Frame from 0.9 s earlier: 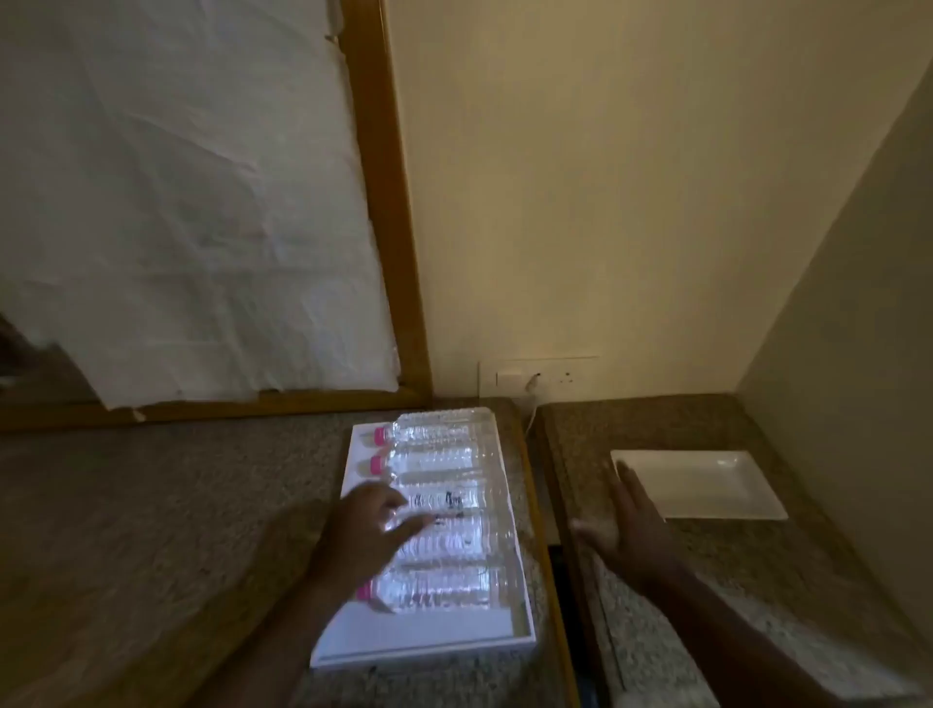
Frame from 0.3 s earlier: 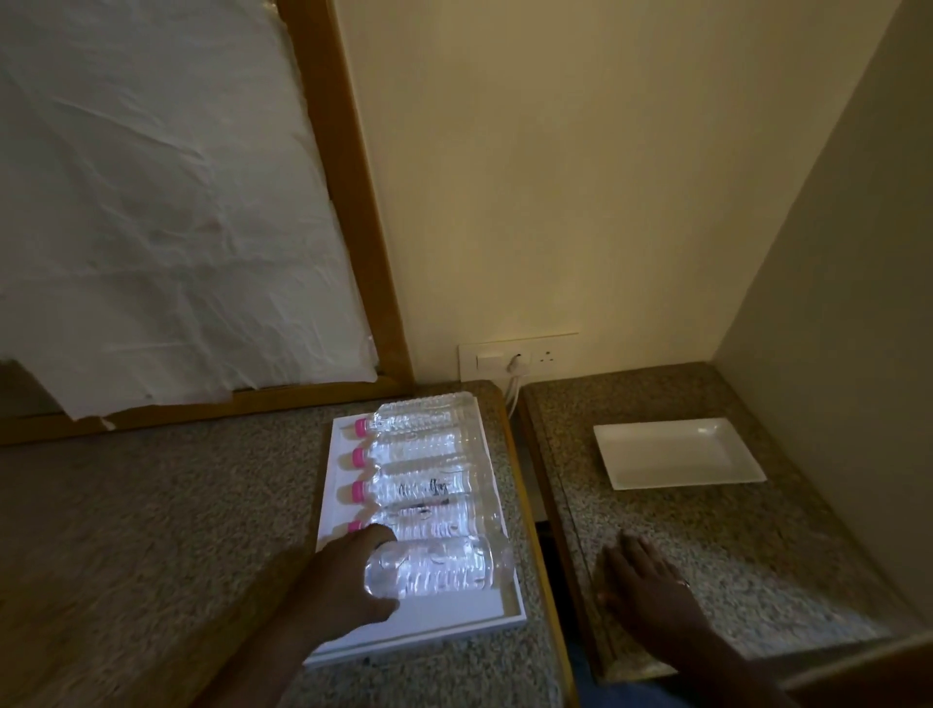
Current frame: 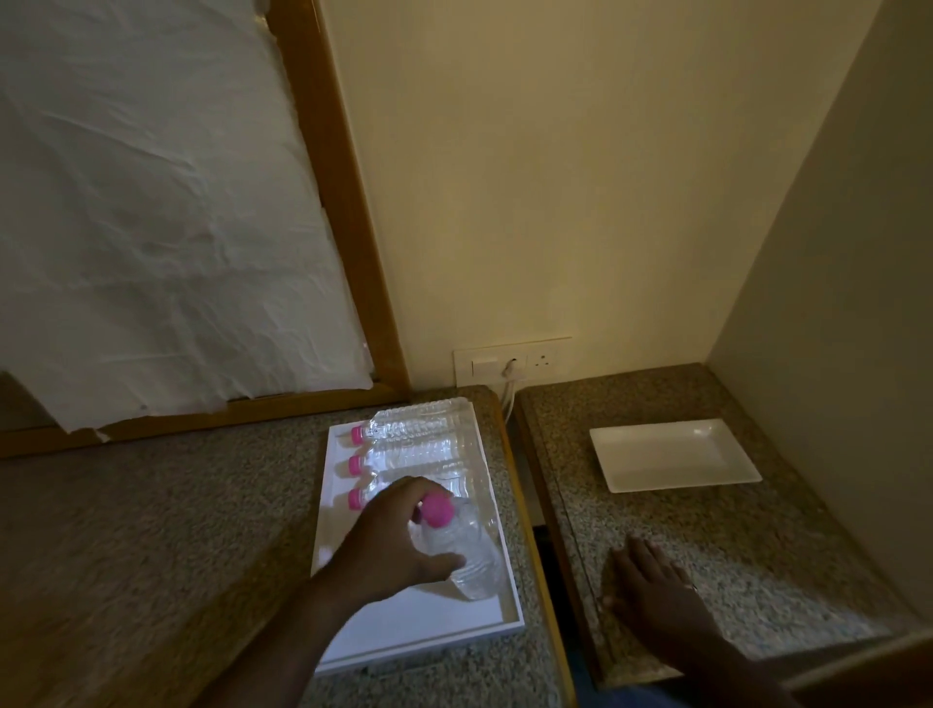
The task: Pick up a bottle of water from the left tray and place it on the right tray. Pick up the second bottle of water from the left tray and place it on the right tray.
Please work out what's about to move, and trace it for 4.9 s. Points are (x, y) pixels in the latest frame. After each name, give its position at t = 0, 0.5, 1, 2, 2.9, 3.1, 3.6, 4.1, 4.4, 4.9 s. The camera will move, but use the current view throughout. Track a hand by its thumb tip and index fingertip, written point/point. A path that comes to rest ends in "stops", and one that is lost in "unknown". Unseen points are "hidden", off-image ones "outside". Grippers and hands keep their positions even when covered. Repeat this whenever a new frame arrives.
clear water bottle with pink cap: (462, 547) (485, 539) (662, 419) (727, 412) stops
clear water bottle with pink cap: (424, 526) (424, 526) (424, 526) (424, 526) (424, 526) (435, 537) (423, 568) (437, 499) (461, 492) (629, 417)
left hand: (467, 565)/(452, 502) (515, 564)/(484, 502) (679, 443)/(660, 405) (740, 453)/(700, 388) (463, 546)/(422, 502) (452, 582)/(423, 531) (411, 607)/(401, 534) (464, 517)/(436, 465) (493, 505)/(461, 456) (659, 433)/(625, 394)
right hand: (603, 595)/(616, 543) (627, 595)/(645, 544) (744, 542)/(761, 512) (742, 538)/(768, 504) (607, 546)/(621, 541) (604, 544)/(622, 538) (599, 547)/(618, 523) (598, 548)/(617, 537) (604, 551)/(623, 534) (718, 548)/(738, 521)

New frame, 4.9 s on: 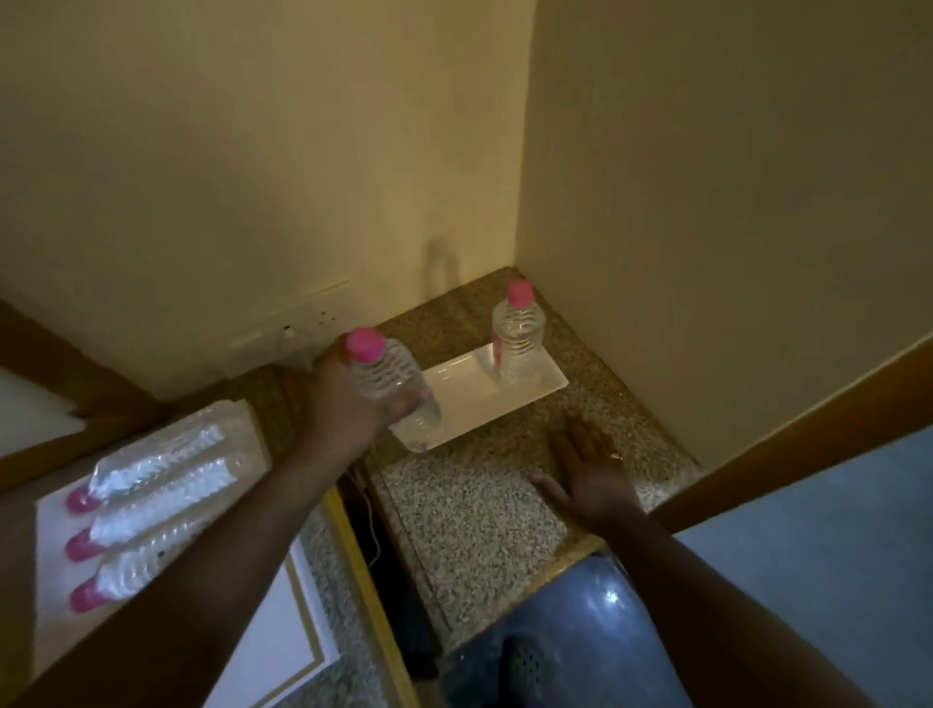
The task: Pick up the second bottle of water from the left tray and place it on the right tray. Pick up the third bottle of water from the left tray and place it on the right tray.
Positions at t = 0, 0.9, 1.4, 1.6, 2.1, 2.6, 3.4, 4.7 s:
clear water bottle with pink cap: (392, 387) (472, 350) stops
clear water bottle with pink cap: (153, 558) (153, 558) (153, 558) (184, 543) (202, 610) (104, 606) (183, 510) (429, 368)
left hand: (428, 398)/(387, 356) (501, 382)/(459, 314) (261, 545)/(208, 493) (201, 576)/(161, 519) (203, 657)/(170, 578) (139, 628)/(97, 522) (234, 516)/(187, 454) (463, 395)/(423, 341)
right hand: (533, 472)/(553, 431) (544, 461)/(562, 419) (456, 511)/(475, 471) (416, 522)/(436, 480) (410, 526)/(435, 483) (413, 525)/(439, 483) (438, 515)/(462, 474) (519, 451)/(547, 408)

